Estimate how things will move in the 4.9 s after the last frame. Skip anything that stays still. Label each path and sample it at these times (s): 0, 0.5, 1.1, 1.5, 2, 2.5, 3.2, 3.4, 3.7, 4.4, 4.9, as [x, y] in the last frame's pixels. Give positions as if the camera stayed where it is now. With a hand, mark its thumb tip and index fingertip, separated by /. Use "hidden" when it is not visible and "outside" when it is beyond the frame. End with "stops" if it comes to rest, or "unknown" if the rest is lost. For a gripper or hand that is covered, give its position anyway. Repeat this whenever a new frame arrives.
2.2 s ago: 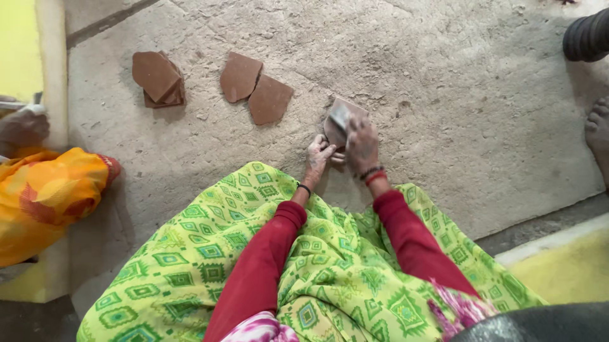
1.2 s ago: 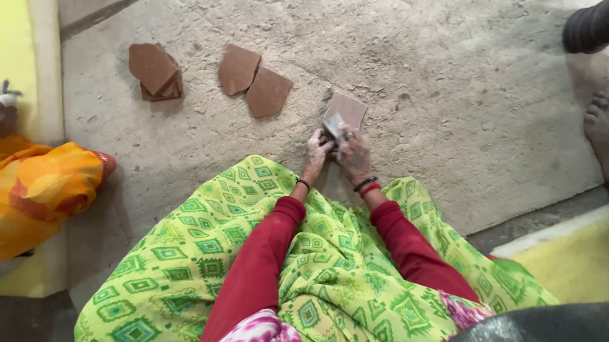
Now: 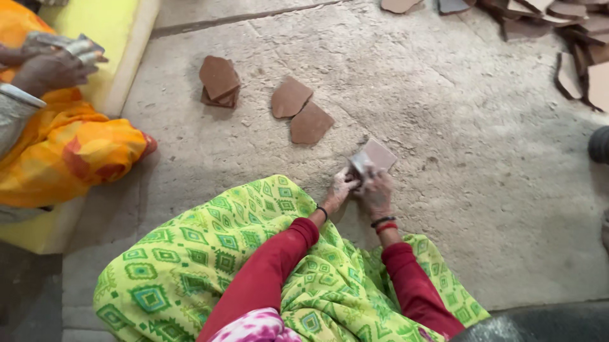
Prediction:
brown shield-shaped clay tile: [374, 160] [375, 161] [373, 163] [371, 164] [371, 163] [370, 163] [374, 163] [366, 165] [375, 159] [375, 157] [374, 173]
flat metal scraper: [362, 162] [361, 166] [360, 170] [375, 165] [385, 165] [387, 156] [349, 166] [371, 146] [348, 156] [358, 159] [423, 176]
left hand: [365, 177]/[364, 167] [366, 177]/[365, 167] [363, 180]/[361, 172] [365, 179]/[359, 175] [365, 178]/[361, 174] [366, 179]/[361, 174] [360, 180]/[361, 173] [364, 179]/[357, 176] [364, 175]/[366, 165] [367, 174]/[365, 164] [368, 169]/[361, 152]
right hand: [353, 181]/[363, 159] [360, 180]/[364, 160] [353, 187]/[365, 168] [367, 173]/[373, 166] [375, 173]/[377, 169] [383, 162]/[388, 150] [355, 177]/[354, 165] [371, 154]/[371, 143] [350, 168]/[351, 162] [358, 167]/[362, 147] [432, 166]/[421, 163]

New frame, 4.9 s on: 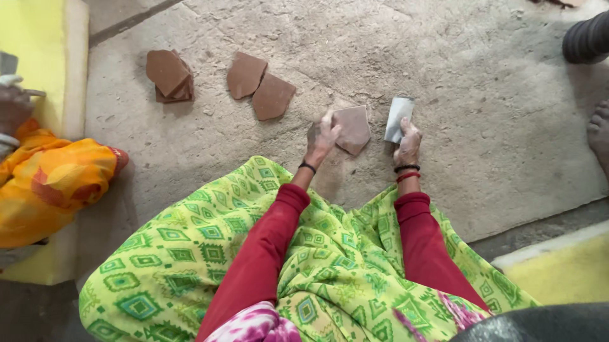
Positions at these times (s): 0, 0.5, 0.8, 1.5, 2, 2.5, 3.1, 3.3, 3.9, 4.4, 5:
brown shield-shaped clay tile: [351, 129] [346, 137] [334, 115] [337, 119] stops
flat metal scraper: [399, 120] [397, 114] [390, 113] [346, 92] [340, 98] [340, 109] [342, 108] [346, 92] stops
left hand: [344, 127]/[334, 111] [352, 131]/[342, 112] [330, 112]/[319, 105] [339, 129]/[327, 117] [345, 124]/[328, 110] [345, 126]/[331, 111] stops
right hand: [405, 108]/[394, 107] [400, 104]/[392, 102] [388, 94]/[384, 95] [349, 97]/[345, 91] [342, 108]/[338, 97] [338, 123]/[339, 113] [344, 121]/[341, 106] [343, 94]/[344, 89] [349, 97]/[350, 90] [347, 92]/[346, 88] [349, 101]/[345, 93]

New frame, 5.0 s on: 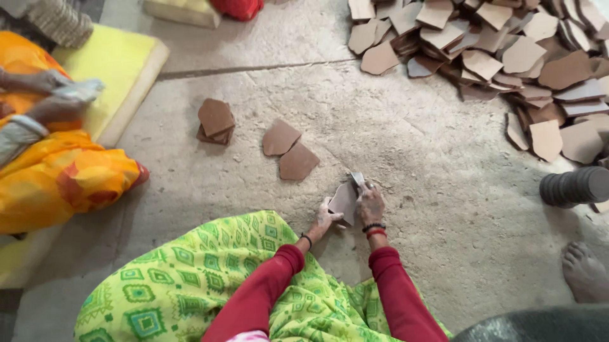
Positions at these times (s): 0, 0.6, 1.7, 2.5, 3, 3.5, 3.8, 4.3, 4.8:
flat metal scraper: [358, 180] [354, 183] [359, 180] [358, 198] [356, 183] [350, 176] [345, 196] [335, 196] [332, 187]
right hand: [359, 187]/[357, 180] [354, 190]/[353, 184] [357, 182]/[359, 176] [356, 203]/[357, 196] [353, 189]/[355, 186] [347, 182]/[347, 177] [346, 206]/[346, 195] [339, 207]/[338, 193] [334, 198]/[329, 190]

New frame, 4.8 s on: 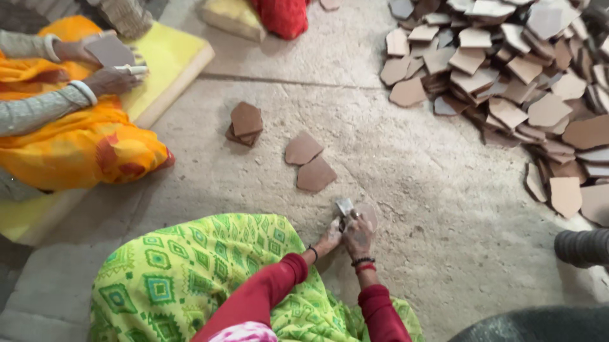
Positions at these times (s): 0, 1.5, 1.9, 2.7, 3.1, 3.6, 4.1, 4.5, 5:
brown shield-shaped clay tile: [364, 218] [354, 224] [360, 226] [354, 229] [353, 231] [362, 227] [362, 227] [353, 226] [356, 226]
flat metal scraper: [344, 207] [369, 208] [345, 225] [370, 207] [365, 220] [349, 222] [344, 225] [364, 216] [373, 202]
left hand: [361, 231]/[354, 212] [362, 234]/[349, 207] [356, 241]/[354, 225] [357, 242]/[353, 224] [354, 241]/[352, 225] [353, 241]/[351, 221] [354, 242]/[356, 229] [360, 238]/[358, 221] [359, 237]/[357, 218]
right hand: [345, 218]/[341, 210] [368, 217]/[368, 205] [350, 235]/[348, 225] [370, 215]/[368, 210] [368, 230]/[365, 221] [353, 231]/[350, 222] [345, 239]/[347, 225] [367, 219]/[365, 219] [368, 205]/[369, 200]

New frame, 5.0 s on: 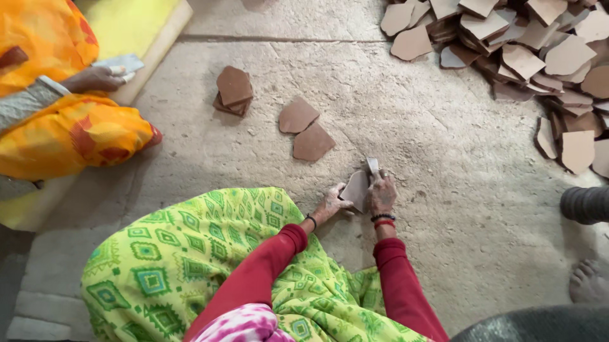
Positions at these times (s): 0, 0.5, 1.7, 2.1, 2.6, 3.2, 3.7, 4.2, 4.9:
flat metal scraper: [373, 166] [374, 166] [369, 165] [366, 177] [378, 185] [400, 193] [365, 186] [365, 188] [372, 183]
left hand: [360, 202]/[357, 183] [360, 199]/[356, 182] [364, 198]/[356, 181] [357, 208]/[356, 191] [359, 204]/[357, 190] [367, 178]/[363, 171] [369, 192]/[369, 185] [365, 195]/[364, 194] [362, 190]/[369, 187]
right hand: [368, 169]/[369, 164] [371, 173]/[371, 163] [365, 172]/[361, 164] [370, 190]/[367, 177] [375, 199]/[375, 191] [393, 198]/[394, 192] [375, 192]/[376, 178] [369, 194]/[370, 190] [365, 197]/[365, 199]

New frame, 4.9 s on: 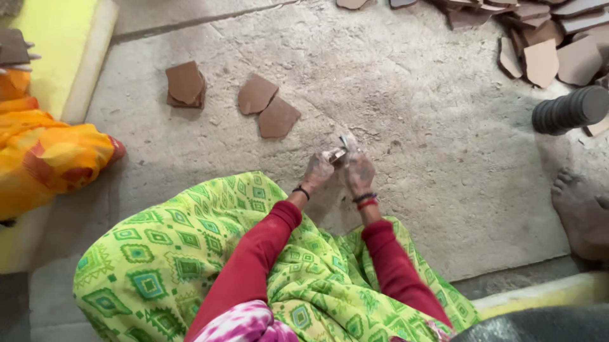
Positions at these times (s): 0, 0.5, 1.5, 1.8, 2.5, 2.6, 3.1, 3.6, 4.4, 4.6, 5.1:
flat metal scraper: [347, 143] [334, 154] [346, 147] [368, 148] [367, 149] [363, 147] [344, 141] [353, 145] [355, 144] [351, 139] [347, 147]
left hand: [338, 153]/[345, 148] [332, 153]/[334, 151] [330, 157]/[342, 146] [328, 157]/[336, 151] [325, 157]/[323, 156] [322, 158]/[321, 155] [331, 151]/[343, 141] [328, 151]/[330, 152] [324, 160]/[323, 158] [324, 160]/[326, 156] [331, 155]/[341, 150]
right hand: [343, 158]/[344, 160] [341, 165]/[342, 160] [350, 149]/[351, 145] [364, 153]/[367, 151] [363, 150]/[369, 145] [362, 150]/[364, 150] [350, 141]/[353, 134] [352, 144]/[357, 142] [354, 147]/[357, 144] [349, 138]/[354, 141] [346, 154]/[347, 161]

